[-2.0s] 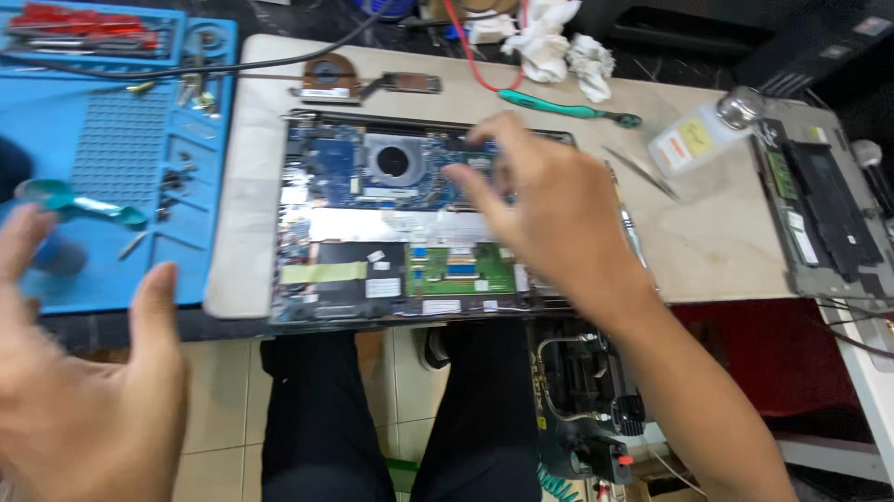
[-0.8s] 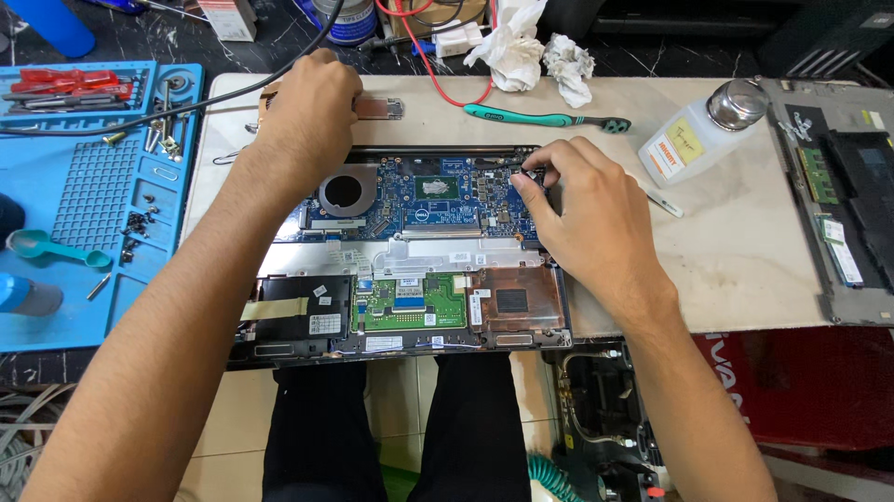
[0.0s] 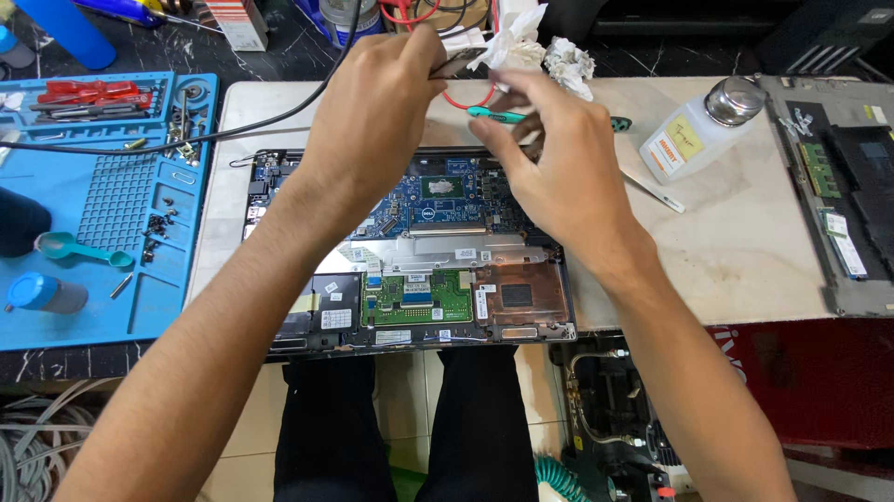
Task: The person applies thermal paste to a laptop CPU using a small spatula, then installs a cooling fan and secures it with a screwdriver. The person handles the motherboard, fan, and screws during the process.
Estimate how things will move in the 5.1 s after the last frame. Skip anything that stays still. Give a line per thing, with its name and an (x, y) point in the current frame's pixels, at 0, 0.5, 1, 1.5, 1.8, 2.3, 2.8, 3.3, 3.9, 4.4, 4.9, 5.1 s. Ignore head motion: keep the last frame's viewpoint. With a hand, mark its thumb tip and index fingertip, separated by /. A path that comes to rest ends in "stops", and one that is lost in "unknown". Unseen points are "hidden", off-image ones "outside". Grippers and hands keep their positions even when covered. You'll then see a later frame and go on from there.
black cooling fan with heatsink: (447, 64) (481, 95) (423, 91) (388, 124) (386, 144) (391, 173) (395, 180) stops
left hand: (442, 77)/(428, 75) (447, 99)/(456, 102) (403, 154)/(394, 37) (367, 187)/(355, 93) (363, 209)/(346, 113) (361, 221)/(362, 159) (360, 225)/(362, 165) (354, 217)/(361, 164) (353, 218)/(360, 166) (354, 219)/(361, 167) (356, 220)/(361, 167) (357, 212)/(359, 167)
right hand: (476, 122)/(491, 78) (498, 94)/(500, 88) (497, 127)/(502, 120) (473, 146)/(467, 102) (463, 169)/(458, 135) (464, 197)/(452, 174) (468, 200)/(457, 176) (471, 198)/(458, 172) (470, 197)/(456, 175) stops

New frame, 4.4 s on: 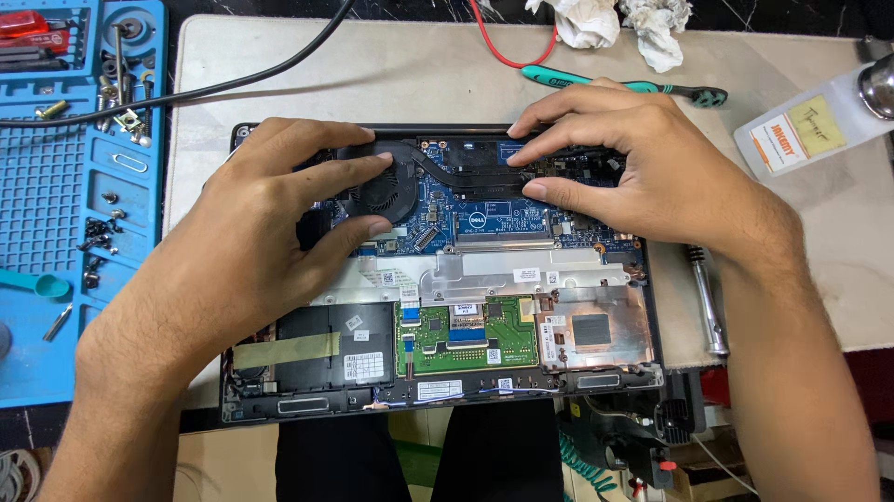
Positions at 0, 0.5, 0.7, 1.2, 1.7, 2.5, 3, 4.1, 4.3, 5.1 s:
black cooling fan with heatsink: (427, 170) (427, 171) (427, 171) (493, 178) (491, 179) (506, 181) (406, 184) stops
silver precision screwdriver: (700, 275) (700, 275) (700, 275) (700, 275) (700, 275) (700, 275) (694, 227) (244, 249) (192, 231) (220, 151)
left hand: (383, 230)/(390, 157) (384, 232)/(389, 156) (388, 224)/(387, 156) (468, 237)/(483, 189) (466, 228)/(477, 196) (497, 242)/(509, 186) (665, 340)/(679, 305) (87, 371)/(118, 361) (81, 359)/(50, 333) (134, 265)/(95, 249)
right hand: (530, 191)/(512, 166) (527, 193)/(510, 170) (527, 194)/(508, 170) (569, 155)/(515, 175) (589, 160)/(512, 182) (587, 160)/(535, 158) (686, 246)/(713, 260) (249, 249)/(282, 216) (201, 211)/(230, 189) (227, 127)/(263, 116)

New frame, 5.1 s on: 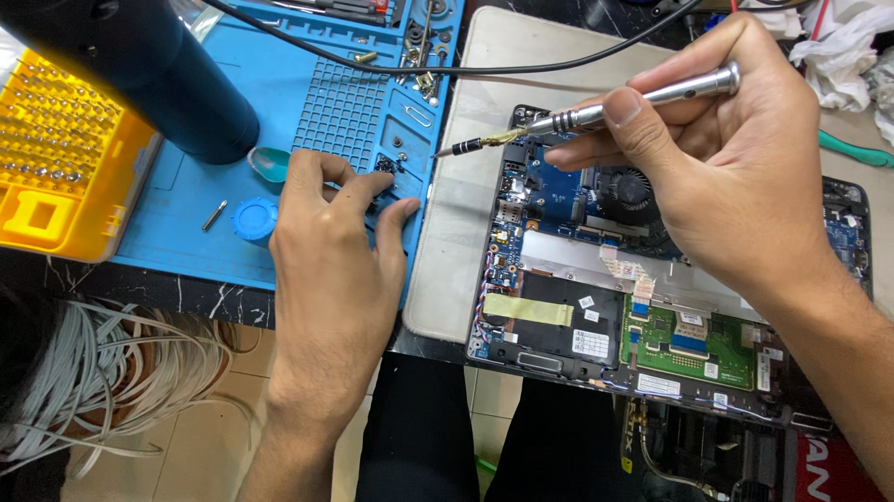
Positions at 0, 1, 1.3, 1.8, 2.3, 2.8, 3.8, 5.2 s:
black cooling fan with heatsink: (631, 192) (631, 192) (631, 192) (631, 192) (631, 192) (631, 192) (631, 192) (688, 197)
silver precision screwdriver: (587, 117) (637, 133) (649, 152) (773, 221) (878, 272) (888, 283) (804, 258) (834, 122)
tiny screw: hidden hidden hidden (541, 180) (620, 196) (625, 202) (666, 238) hidden
left hand: (407, 199)/(385, 177) (375, 169)/(370, 165) (377, 141)/(381, 144) (530, 177)/(535, 177) (610, 205)/(611, 202) (618, 207)/(617, 208) (699, 280)/(684, 240) (677, 203)/(685, 185)
right hand: (607, 98)/(646, 95) (658, 111)/(702, 113) (675, 135)/(720, 135) (840, 219)/(874, 223) outside outside (882, 270)/outside outside/(859, 84)

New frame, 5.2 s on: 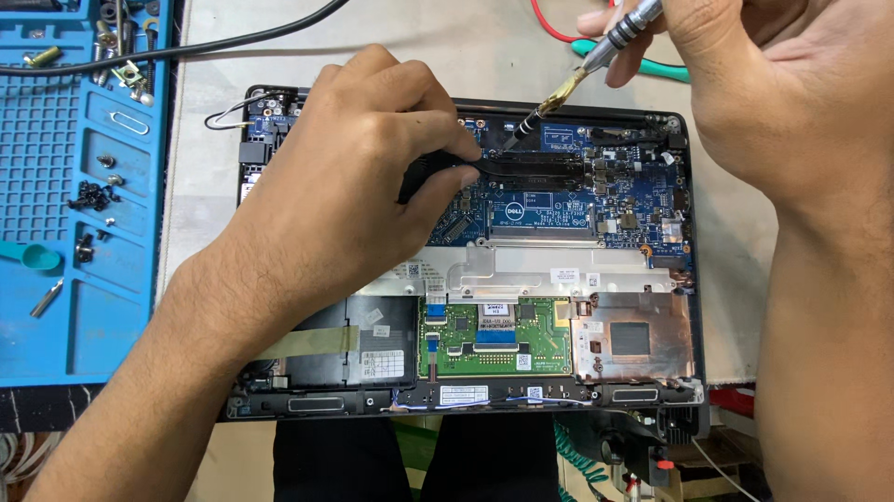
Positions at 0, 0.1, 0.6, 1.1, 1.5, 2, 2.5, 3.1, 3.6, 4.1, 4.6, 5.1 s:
black cooling fan with heatsink: (492, 167) (492, 168) (494, 168) (494, 168) (493, 170) (495, 169) (493, 168) (496, 168) (495, 168) (495, 167) (492, 164) (481, 149)
silver precision screwdriver: (598, 56) (598, 56) (586, 64) (574, 73) (556, 66) (561, 42) (546, 54) (557, 30) (568, 32) (544, 47) (547, 27) (559, 19)
left hand: (475, 179)/(475, 157) (471, 172)/(474, 169) (470, 174)/(474, 184) (474, 171)/(474, 179) (469, 166)/(475, 176) (473, 166)/(474, 175) (472, 166)/(474, 177) (474, 167)/(475, 177) (473, 166)/(478, 174) (472, 164)/(474, 172) (465, 152)/(472, 151) (476, 163)/(462, 121)

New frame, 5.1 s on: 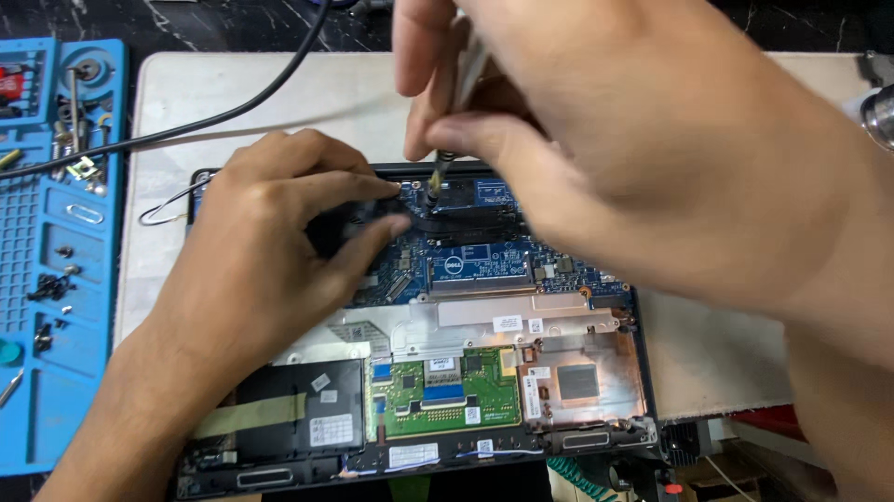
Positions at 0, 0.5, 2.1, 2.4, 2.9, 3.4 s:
black cooling fan with heatsink: (412, 219) (394, 220) stops
silver precision screwdriver: (460, 105) (442, 110) hidden (456, 120) stops
left hand: (410, 231)/(393, 193) (384, 279)/(379, 189) (360, 298)/(352, 182) (359, 296)/(354, 179) (357, 293)/(360, 175) (358, 290)/(355, 170)
right hand: (481, 116)/(506, 110) (698, 91)/(709, 84) unknown

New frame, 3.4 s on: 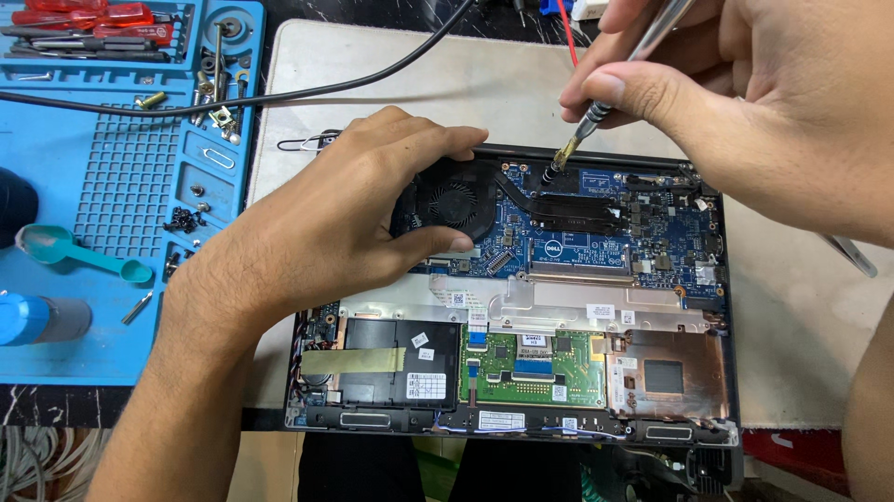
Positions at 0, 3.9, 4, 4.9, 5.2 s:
left hand: (463, 252)/(481, 138) (469, 249)/(485, 157) (467, 250)/(482, 159) (470, 250)/(489, 160) (470, 246)/(495, 167)

